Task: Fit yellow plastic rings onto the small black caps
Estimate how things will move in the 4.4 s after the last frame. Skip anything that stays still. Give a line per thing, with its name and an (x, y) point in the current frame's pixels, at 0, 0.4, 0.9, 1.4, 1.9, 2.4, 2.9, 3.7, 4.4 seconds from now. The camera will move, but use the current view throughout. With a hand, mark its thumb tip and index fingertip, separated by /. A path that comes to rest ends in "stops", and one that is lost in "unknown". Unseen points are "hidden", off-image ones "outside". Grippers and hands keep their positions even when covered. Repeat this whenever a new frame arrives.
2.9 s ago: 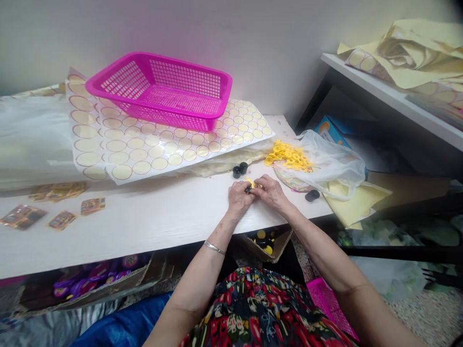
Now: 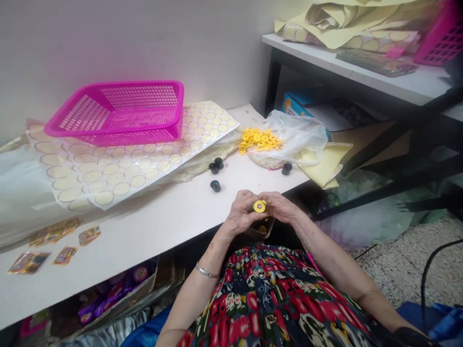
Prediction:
small black cap: (215, 185) (215, 185) (215, 185) (213, 186) (230, 180) stops
yellow plastic ring with tab: (260, 205) (265, 214) (259, 215) (256, 220) hidden hidden hidden hidden hidden
left hand: (267, 216)/(264, 203) (271, 219)/(270, 218) (265, 222)/(264, 219) (216, 192)/(209, 183) (237, 184)/(233, 179) stops
right hand: (262, 199)/(257, 202) (265, 222)/(257, 209) (257, 226)/(250, 214) (254, 224)/(255, 220) (264, 172)/(261, 176) (246, 158)/(243, 157) (243, 158)/(242, 160) (226, 166)/(224, 168) (238, 168)/(237, 171)

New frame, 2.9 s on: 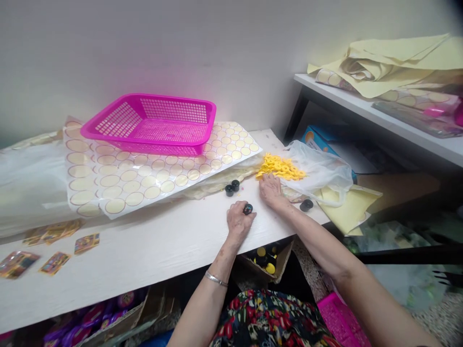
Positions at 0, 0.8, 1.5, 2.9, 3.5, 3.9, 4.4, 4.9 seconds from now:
right hand: (262, 185)/(260, 185) (244, 189)/(240, 191) (255, 194)/(253, 196) (254, 201)/(252, 203) (266, 186)/(262, 186) (258, 195)/(256, 197) (250, 208)/(248, 210) (257, 203)/(257, 205)

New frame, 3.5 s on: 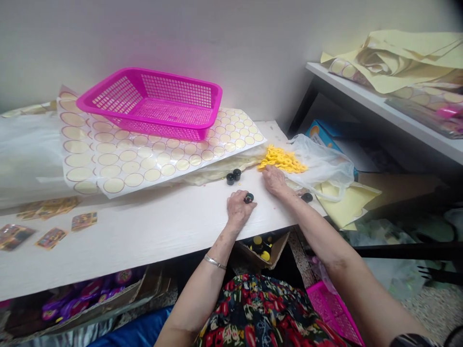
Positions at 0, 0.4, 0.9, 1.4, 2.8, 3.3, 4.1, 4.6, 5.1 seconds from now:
small black cap: (249, 198) (249, 198) (248, 199) (249, 197) (252, 207) (249, 206) stops
left hand: (255, 204)/(251, 198) (255, 203)/(251, 199) (252, 200)/(251, 199) (255, 201)/(251, 197) (250, 211)/(255, 203) (253, 212)/(252, 203) (254, 214)/(254, 204) (255, 213)/(256, 206) (254, 213)/(255, 207)
right hand: (268, 177)/(264, 177) (260, 185)/(257, 187) (251, 197)/(249, 199) (259, 192)/(259, 195) (287, 201)/(283, 197) (287, 202)/(282, 197) (276, 205)/(272, 207) (256, 206)/(252, 209) (256, 207)/(250, 209)

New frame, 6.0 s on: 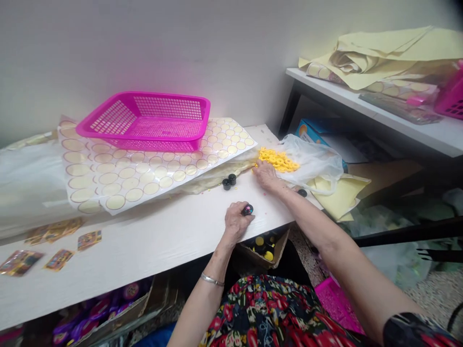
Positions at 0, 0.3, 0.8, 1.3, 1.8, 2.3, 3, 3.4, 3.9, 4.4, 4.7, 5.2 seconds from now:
yellow plastic ring with tab: hidden hidden (254, 170) (254, 197) (249, 202) (247, 208) (249, 211) (250, 210) (250, 211) (252, 205) stops
left hand: (251, 216)/(250, 208) (252, 216)/(250, 207) (251, 216)/(250, 207) (252, 216)/(251, 206) (254, 213)/(251, 209) (251, 213)/(252, 208) (247, 205)/(250, 208) (247, 202)/(250, 209) (247, 203)/(250, 209) (250, 200)/(249, 209) (251, 200)/(249, 209) (249, 210)/(249, 205)
right hand: (258, 171)/(255, 173) (262, 171)/(258, 172) (256, 172)/(254, 174) (256, 199)/(252, 196) (251, 204)/(247, 197) (248, 210)/(245, 210) (248, 204)/(247, 208) (248, 201)/(249, 207) (248, 200)/(251, 208) (246, 209)/(249, 208) stops

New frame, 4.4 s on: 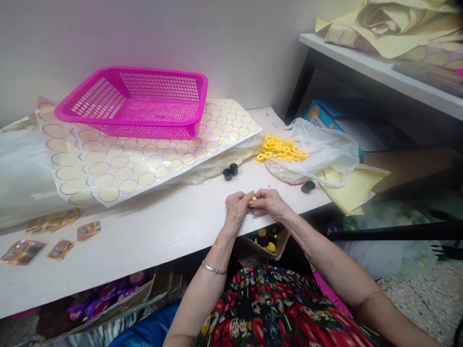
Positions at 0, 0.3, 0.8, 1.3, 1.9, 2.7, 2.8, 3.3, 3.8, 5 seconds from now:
small black cap: (253, 202) (254, 203) (252, 206) (261, 224) (272, 244) hidden hidden hidden hidden hidden
yellow plastic ring with tab: (255, 199) (254, 199) (253, 200) (262, 222) (273, 240) (281, 247) (278, 248) (280, 246) (282, 253) hidden
left hand: (253, 193)/(252, 203) (254, 193)/(252, 202) (252, 204)/(252, 199) (266, 229)/(265, 218) (283, 255)/(279, 239) (285, 253)/(285, 255) (281, 252)/(284, 255) (279, 250)/(286, 247) (248, 237)/(252, 225) unknown
right hand: (249, 204)/(252, 201) (249, 203)/(252, 201) (251, 203)/(252, 203) (270, 235)/(262, 214) (297, 269)/(268, 232) (279, 261)/(269, 242) (277, 259)/(269, 241) (279, 254)/(271, 239) (276, 263)/(267, 245) (239, 226)/(239, 227)

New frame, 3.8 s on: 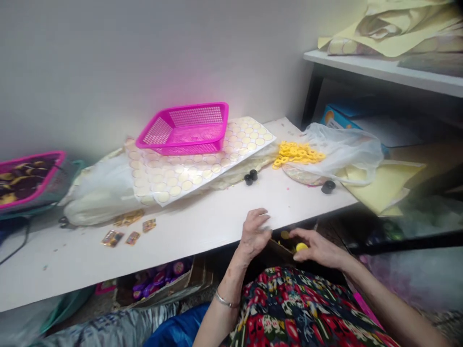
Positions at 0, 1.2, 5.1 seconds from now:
right hand: (296, 256)/(286, 240) (258, 220)/(259, 221) (249, 185)/(244, 182)

